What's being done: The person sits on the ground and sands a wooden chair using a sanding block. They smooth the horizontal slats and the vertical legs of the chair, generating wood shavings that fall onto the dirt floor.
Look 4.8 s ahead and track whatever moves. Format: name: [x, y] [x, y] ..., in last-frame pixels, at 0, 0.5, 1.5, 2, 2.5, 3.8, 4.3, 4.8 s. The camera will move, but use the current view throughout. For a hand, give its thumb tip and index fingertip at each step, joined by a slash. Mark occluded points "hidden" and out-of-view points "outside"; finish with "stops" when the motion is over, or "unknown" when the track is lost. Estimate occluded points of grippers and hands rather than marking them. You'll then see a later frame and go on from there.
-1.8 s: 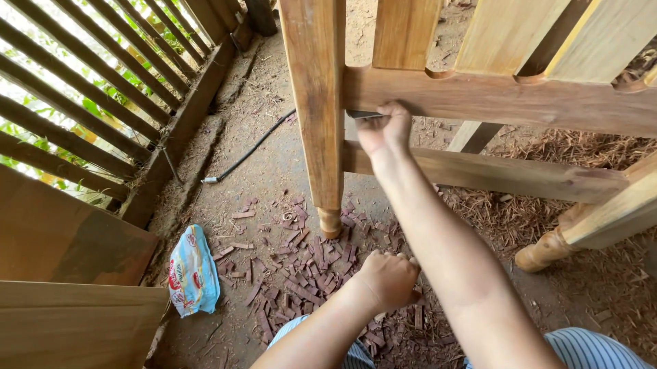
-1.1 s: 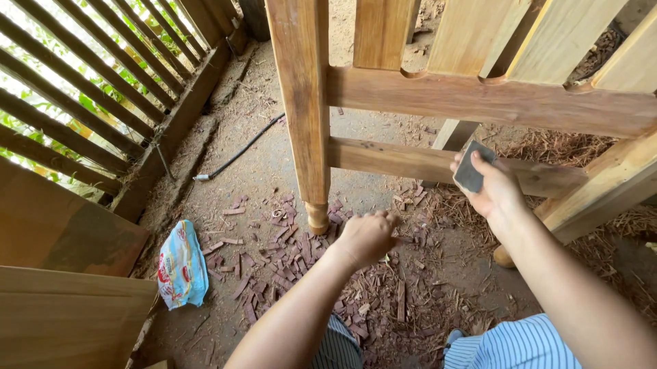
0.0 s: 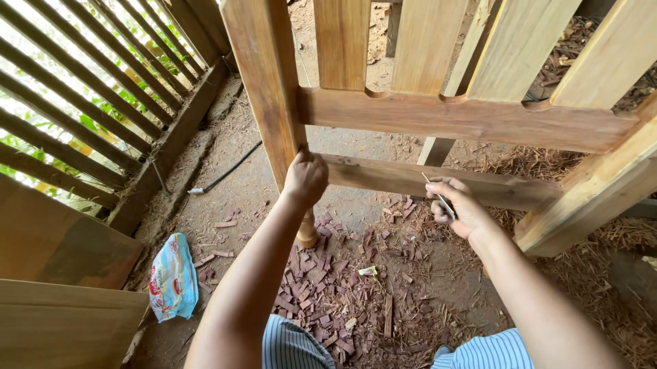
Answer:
dark gray sanding pad: [439, 196] [356, 163] [320, 144] [321, 144] [340, 134] [339, 163] [262, 167] hidden
left hand: [325, 180]/[316, 159] [308, 169]/[299, 167] [299, 177]/[267, 149] [298, 179]/[265, 150] [299, 179]/[265, 148] [317, 181]/[312, 200] [268, 157]/[272, 147] [275, 180]/[289, 179]
right hand: [429, 185]/[433, 186] [356, 169]/[356, 168] [320, 148]/[321, 130] [320, 146]/[320, 132] [339, 141]/[341, 130] [339, 167]/[344, 163] [304, 185]/[291, 149] [472, 41]/[480, 44]

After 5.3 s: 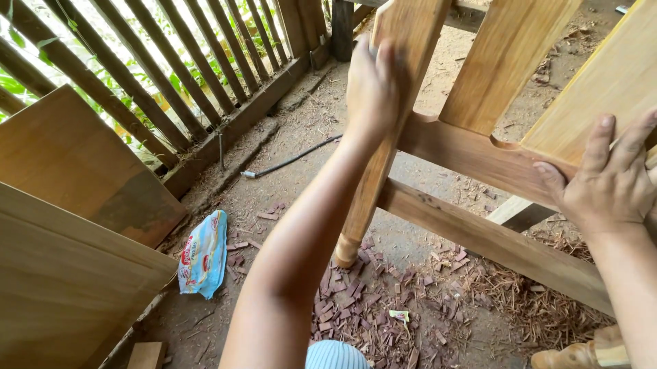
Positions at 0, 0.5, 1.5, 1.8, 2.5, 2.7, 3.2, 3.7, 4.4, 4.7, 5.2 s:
left hand: [382, 40]/[376, 33] [349, 192]/[353, 189] [376, 14]/[386, 23] [367, 78]/[368, 61] [378, 117]/[361, 95] outside/[401, 2] [336, 216]/[344, 212] [348, 118]/[369, 127] [371, 13]/[394, 15] [356, 107]/[374, 114] [348, 177]/[358, 179]
right hand: [550, 168]/[609, 130] [546, 163]/[618, 124] [546, 165]/[619, 130] [544, 168]/[612, 131] [547, 165]/[617, 127] [551, 163]/[624, 129] [548, 162]/[617, 130] [552, 168]/[608, 131] stops

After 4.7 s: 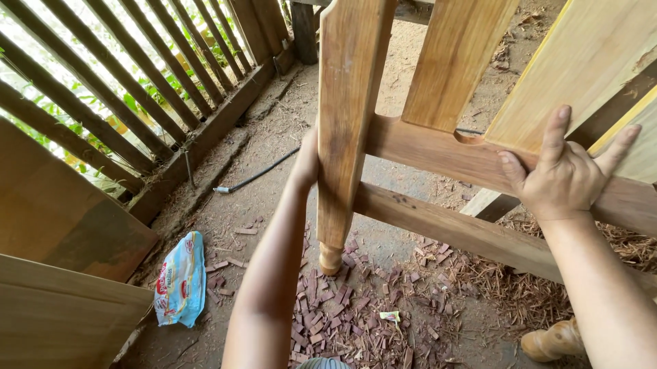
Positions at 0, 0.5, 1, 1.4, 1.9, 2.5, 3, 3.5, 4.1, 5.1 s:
left hand: [319, 116]/[340, 120] [322, 187]/[334, 187] outside [304, 98]/[342, 95] [310, 192]/[331, 195] [320, 203]/[328, 205] [313, 100]/[342, 104] [308, 55]/[348, 55] [309, 198]/[329, 195] [376, 179]/[377, 172]

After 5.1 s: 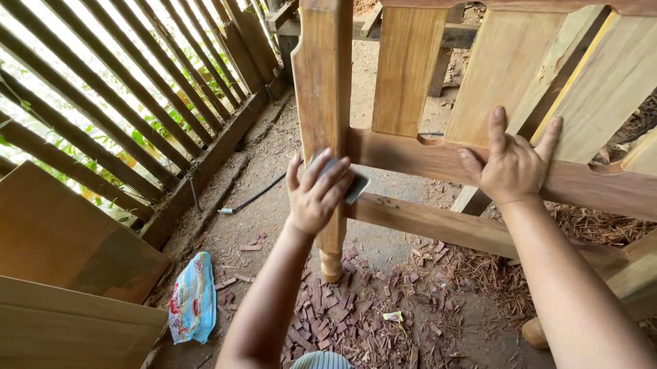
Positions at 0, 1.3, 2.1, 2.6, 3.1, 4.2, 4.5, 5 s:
dark gray sanding pad: [344, 179] hidden [351, 29] [367, 49] [389, 123] [401, 69] [376, 25] [365, 44]
left hand: [347, 179]/[348, 173] [359, 90]/[355, 65] [363, 70]/[359, 18] [363, 52]/[336, 59] [384, 133]/[380, 124] [346, 99]/[297, 55] [346, 104]/[301, 68] outside
right hand: [464, 152]/[503, 116] [463, 151]/[501, 111] [465, 155]/[501, 114] [467, 158]/[503, 111] [451, 148]/[492, 116] [401, 68]/[414, 47] [359, 29]/[388, 8] [350, 34]/[375, 29]

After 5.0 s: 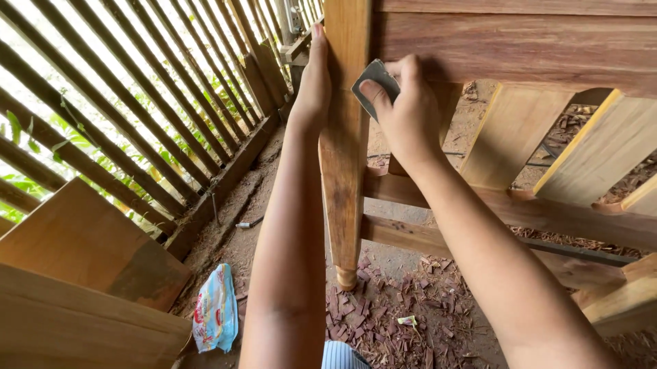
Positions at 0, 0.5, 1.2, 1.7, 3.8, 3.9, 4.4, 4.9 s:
dark gray sanding pad: [375, 89] [363, 74] [358, 35] [362, 60] [378, 22] [379, 31] [350, 69] [353, 90]
left hand: [316, 32]/[321, 23] [307, 34]/[323, 30] [310, 40]/[317, 28] [307, 39]/[323, 30] [299, 37]/[317, 29] [304, 40]/[316, 32] [305, 44]/[315, 28] [300, 43]/[309, 31]
right hand: [360, 81]/[385, 74] [346, 69]/[379, 53] [346, 53]/[377, 23] [352, 71]/[380, 36] [381, 30]/[398, 12] [390, 37]/[385, 19] [364, 91]/[350, 76] [373, 102]/[354, 88]

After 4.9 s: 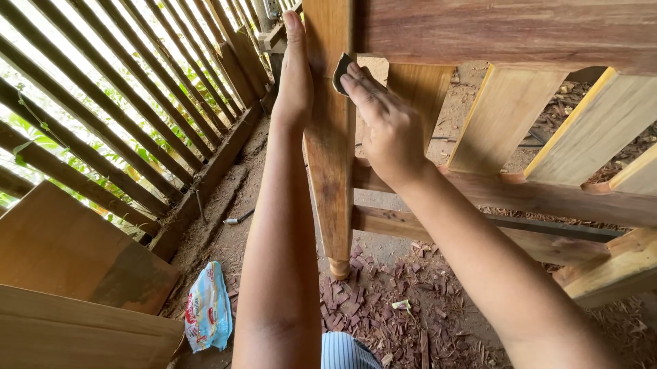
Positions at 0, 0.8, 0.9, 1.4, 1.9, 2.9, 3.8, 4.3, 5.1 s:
dark gray sanding pad: [346, 75] [344, 60] [342, 23] hidden hidden [538, 264] [522, 274] [451, 243] hidden
left hand: [286, 26]/[294, 12] [282, 29]/[297, 13] [279, 26]/[299, 14] [283, 26]/[314, 17] [280, 23]/[327, 11] outside/[310, 26] [344, 69]/[311, 19] [349, 210]/[306, 202] [352, 231]/[311, 217]
right hand: [367, 87]/[347, 72] [361, 77]/[343, 56] [355, 48]/[339, 24] [343, 3]/outside [346, 23]/outside [544, 267]/[542, 247] [528, 275]/[527, 255] [449, 246]/[450, 226] [337, 70]/[322, 42]

